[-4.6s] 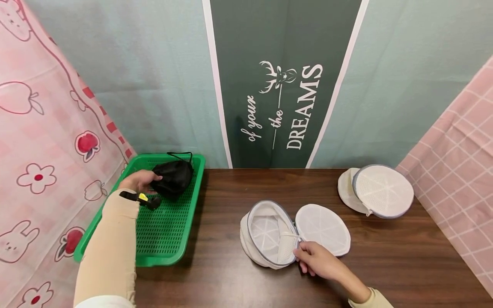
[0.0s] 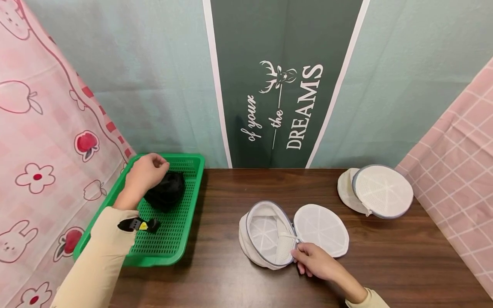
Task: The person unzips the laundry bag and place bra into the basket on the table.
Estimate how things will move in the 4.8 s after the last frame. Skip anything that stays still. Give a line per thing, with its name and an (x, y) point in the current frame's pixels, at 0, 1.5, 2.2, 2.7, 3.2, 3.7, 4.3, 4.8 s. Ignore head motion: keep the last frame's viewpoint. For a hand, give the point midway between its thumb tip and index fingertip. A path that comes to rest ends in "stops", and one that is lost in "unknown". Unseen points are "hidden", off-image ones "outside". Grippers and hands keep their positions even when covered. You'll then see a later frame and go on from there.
round white mesh laundry bag with loose lid: (272, 234) (272, 233) (271, 231) (271, 220) (271, 207) (269, 196) (267, 186) (265, 185)
left hand: (169, 165) (257, 250) (259, 245) (258, 233) (257, 219) (257, 207) (254, 195) (252, 193)
right hand: (299, 261) (299, 262) (298, 257) (299, 244) (298, 228) (294, 216) (292, 202) (288, 202)

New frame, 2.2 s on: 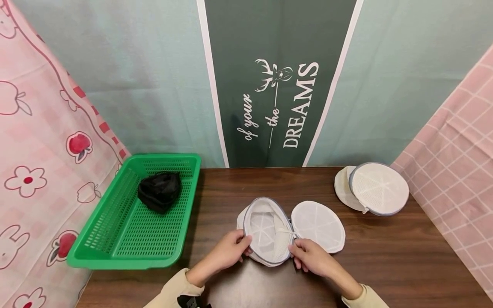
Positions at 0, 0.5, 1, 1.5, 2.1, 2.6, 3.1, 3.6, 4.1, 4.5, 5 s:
round white mesh laundry bag with loose lid: (269, 230) (268, 219) (268, 206) (267, 195) (264, 185) stops
left hand: (257, 245) (256, 233) (254, 219) (254, 206) (251, 195) stops
right hand: (295, 256) (297, 243) (296, 227) (292, 215) (289, 201) (286, 201) (291, 204) (309, 198) (345, 184) (383, 180) (413, 191)

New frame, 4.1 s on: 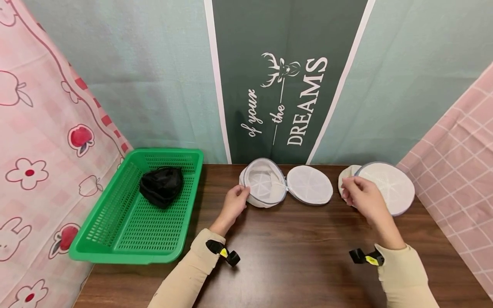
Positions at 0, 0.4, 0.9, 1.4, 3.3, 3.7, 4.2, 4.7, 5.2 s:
round white mesh laundry bag with blue zipper: (384, 187) (384, 187) (384, 187) (380, 190) (379, 222) (366, 228) (344, 231) (326, 233) (308, 236)
right hand: (351, 184) (390, 181) (420, 192) (421, 204) (414, 219) (400, 220) (375, 219) (351, 226) (333, 225)

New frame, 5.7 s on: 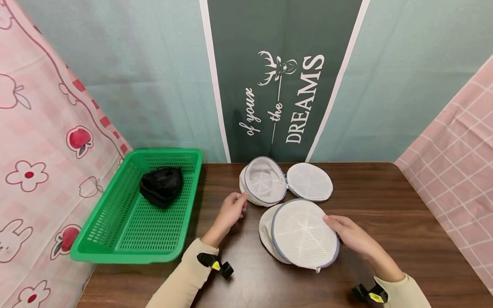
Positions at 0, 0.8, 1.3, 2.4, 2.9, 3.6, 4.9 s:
round white mesh laundry bag with blue zipper: (302, 234) (293, 234) (288, 235) (287, 233) (287, 230) stops
left hand: (251, 201) (271, 256) (282, 251) (282, 250) (285, 245) stops
right hand: (329, 222) (321, 224) (316, 232) (328, 274) (317, 281) (304, 280) (310, 274)

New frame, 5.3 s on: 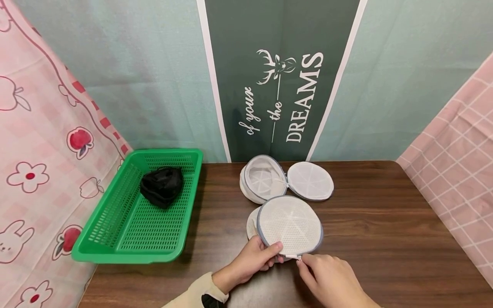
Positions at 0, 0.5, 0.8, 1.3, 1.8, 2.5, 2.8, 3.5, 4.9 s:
right hand: (309, 273) (310, 273) (313, 275) (318, 274) (323, 273) (331, 270) (334, 269) (338, 258) (340, 241)

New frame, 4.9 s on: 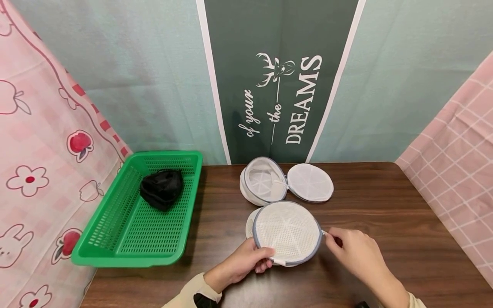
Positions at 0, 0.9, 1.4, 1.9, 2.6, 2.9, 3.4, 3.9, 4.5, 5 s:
left hand: (280, 258) (265, 237) (262, 235) (261, 245) (282, 269) stops
right hand: (340, 244) (336, 268) (325, 280) (321, 277) (316, 277) (311, 279) (310, 282) (308, 282) (312, 276) (319, 273)

